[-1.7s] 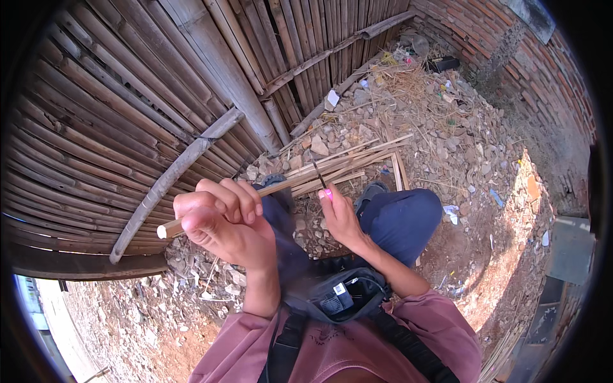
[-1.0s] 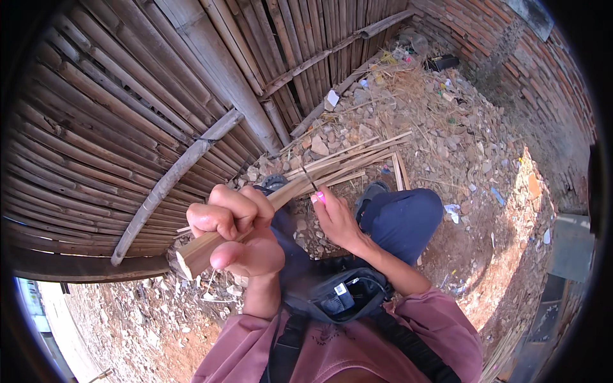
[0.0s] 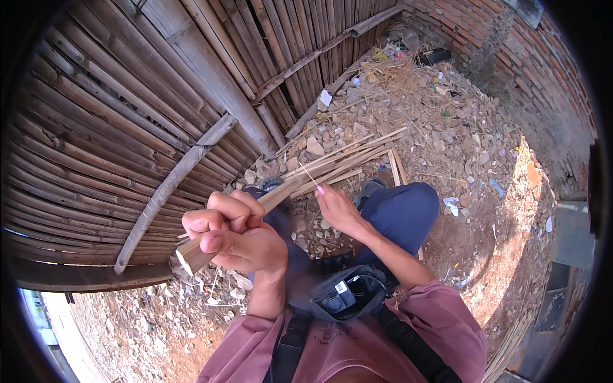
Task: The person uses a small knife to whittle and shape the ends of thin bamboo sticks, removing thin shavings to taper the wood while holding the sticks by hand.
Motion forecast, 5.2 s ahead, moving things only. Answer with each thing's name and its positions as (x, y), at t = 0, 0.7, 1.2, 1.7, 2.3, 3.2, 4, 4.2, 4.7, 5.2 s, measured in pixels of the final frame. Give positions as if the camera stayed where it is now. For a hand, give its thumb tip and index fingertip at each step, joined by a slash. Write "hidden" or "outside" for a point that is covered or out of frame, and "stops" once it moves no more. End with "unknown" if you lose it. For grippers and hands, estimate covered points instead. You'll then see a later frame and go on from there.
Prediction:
long bamboo stick: (287, 188) (277, 192) (278, 194) (282, 195) (282, 195) (276, 194) (281, 186) (279, 185) (274, 186) (274, 188)
small knife with pink handle: (317, 186) (307, 189) (308, 190) (304, 190) (308, 190) (303, 195) (306, 188) (301, 194) (301, 190) (305, 189)
left hand: (199, 249)/(223, 226) (175, 253)/(221, 247) (176, 251)/(221, 254) (172, 257)/(214, 257) (172, 255)/(212, 258) (166, 246)/(208, 253) (170, 226)/(211, 240) (169, 224)/(209, 238) (163, 225)/(202, 238) (168, 226)/(206, 238)
right hand: (317, 191)/(321, 191) (306, 196)/(310, 200) (310, 197)/(315, 202) (304, 197)/(309, 201) (310, 197)/(314, 200) (301, 202)/(305, 206) (304, 195)/(307, 196) (299, 199)/(300, 200) (300, 196)/(302, 198) (303, 195)/(305, 198)

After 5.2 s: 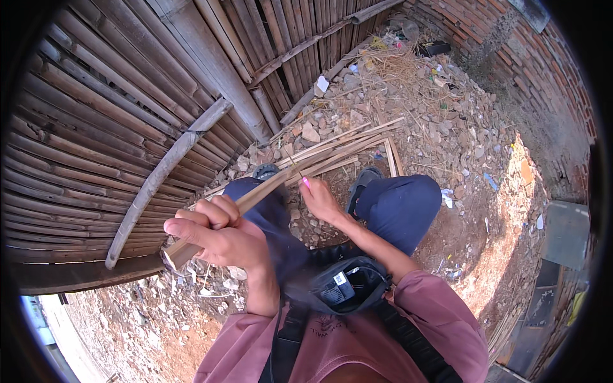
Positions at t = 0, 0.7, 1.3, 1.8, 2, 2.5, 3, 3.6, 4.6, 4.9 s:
long bamboo stick: (280, 178) (275, 182) (286, 152) (291, 127) (300, 125) (296, 118) (286, 112) (288, 113) (293, 120) (296, 118)
small knife with pink handle: (303, 177) (308, 171) (344, 98) (317, 93) (324, 91) (315, 107) (277, 178) (274, 180) (312, 118) (311, 119)
left hand: (162, 223)/(204, 235) (141, 253)/(181, 253) (152, 297)/(179, 296) (256, 212)/(241, 195) (270, 209)/(261, 211) (269, 196)/(271, 195) (264, 195)/(270, 198) (266, 192)/(271, 202) (264, 201)/(269, 214) (267, 204)/(272, 214)
right hand: (301, 183)/(302, 186) (307, 171)/(301, 184) (322, 112)/(325, 119) (295, 120)/(293, 119) (303, 117)/(302, 117) (323, 112)/(328, 100) (283, 190)/(294, 175) (278, 188)/(292, 183) (309, 125)/(324, 111) (302, 132)/(301, 127)

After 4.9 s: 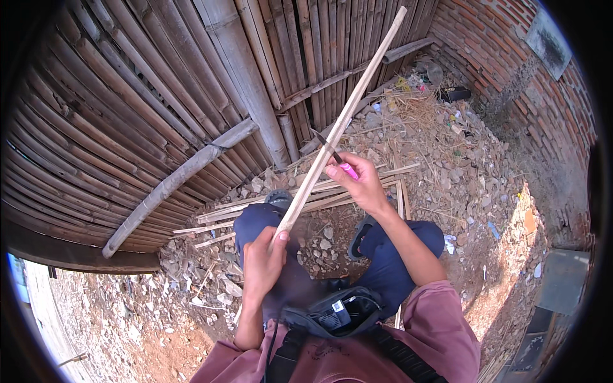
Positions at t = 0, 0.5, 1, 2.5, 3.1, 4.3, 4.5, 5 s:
long bamboo stick: (324, 155) (331, 159) (321, 142) (313, 149) (313, 149) (301, 148) (302, 149) (328, 158)
small knife with pink handle: (337, 158) (344, 158) (302, 208) (299, 220) (301, 217) (301, 211) (301, 209) (359, 130)
left hand: (283, 231)/(285, 241) (293, 233)/(295, 233) (291, 219)/(290, 220) (289, 220)/(285, 229) (279, 220)/(289, 223) (270, 218)/(286, 231) (288, 220)/(287, 221) (298, 235)/(297, 236)
right hand: (327, 169)/(326, 164) (331, 168)/(329, 168) (300, 220)/(317, 210) (297, 230)/(311, 219) (298, 228)/(314, 221) (296, 220)/(311, 209) (297, 218)/(312, 206) (358, 142)/(363, 154)

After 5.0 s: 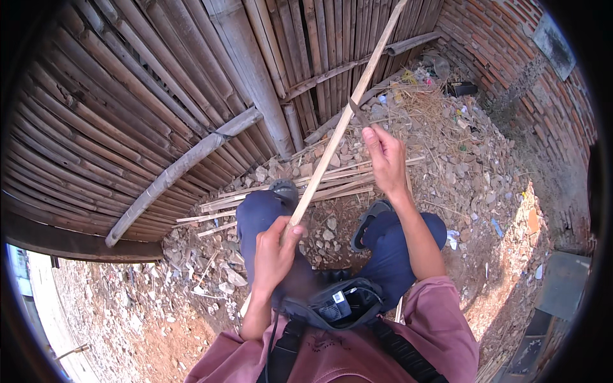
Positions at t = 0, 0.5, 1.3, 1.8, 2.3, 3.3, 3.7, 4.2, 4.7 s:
long bamboo stick: (331, 146) (303, 137) (289, 139) (291, 140) (287, 140) (298, 140) stops
small knife with pink handle: (363, 119) (304, 204) (300, 212) (302, 209) (295, 204) (300, 203) (300, 208) (302, 203) (306, 196)
left hand: (300, 223)/(299, 224) (277, 211)/(293, 218) (271, 212)/(285, 226) (271, 207)/(285, 228) (264, 203)/(285, 227) (272, 204)/(291, 219) (271, 208)/(289, 223) (269, 205)/(288, 227) (298, 207)/(292, 216)
right hand: (362, 131)/(367, 144) (301, 213)/(313, 204) (294, 220)/(310, 214) (295, 215)/(315, 209) (299, 216)/(301, 201) (298, 216)/(307, 201) (298, 218)/(309, 209) (300, 214)/(311, 207) (301, 206)/(314, 199)

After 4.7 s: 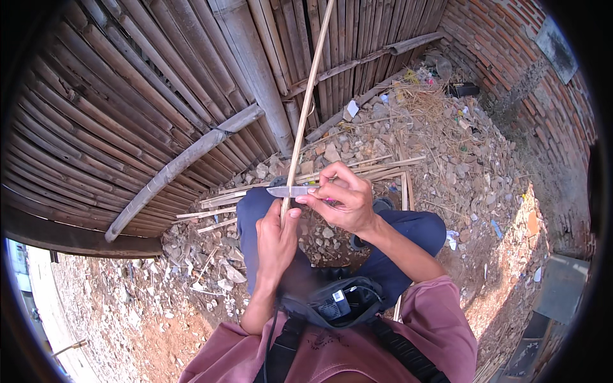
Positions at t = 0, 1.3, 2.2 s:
long bamboo stick: (300, 136) (351, 136) (356, 136)
small knife with pink handle: (306, 192) (392, 126) (397, 128)
left hand: (298, 203)/(293, 212) (315, 194)/(311, 211) (320, 197)/(322, 204)
right hand: (302, 202)/(315, 195) (370, 127)/(370, 119) (372, 128)/(378, 122)

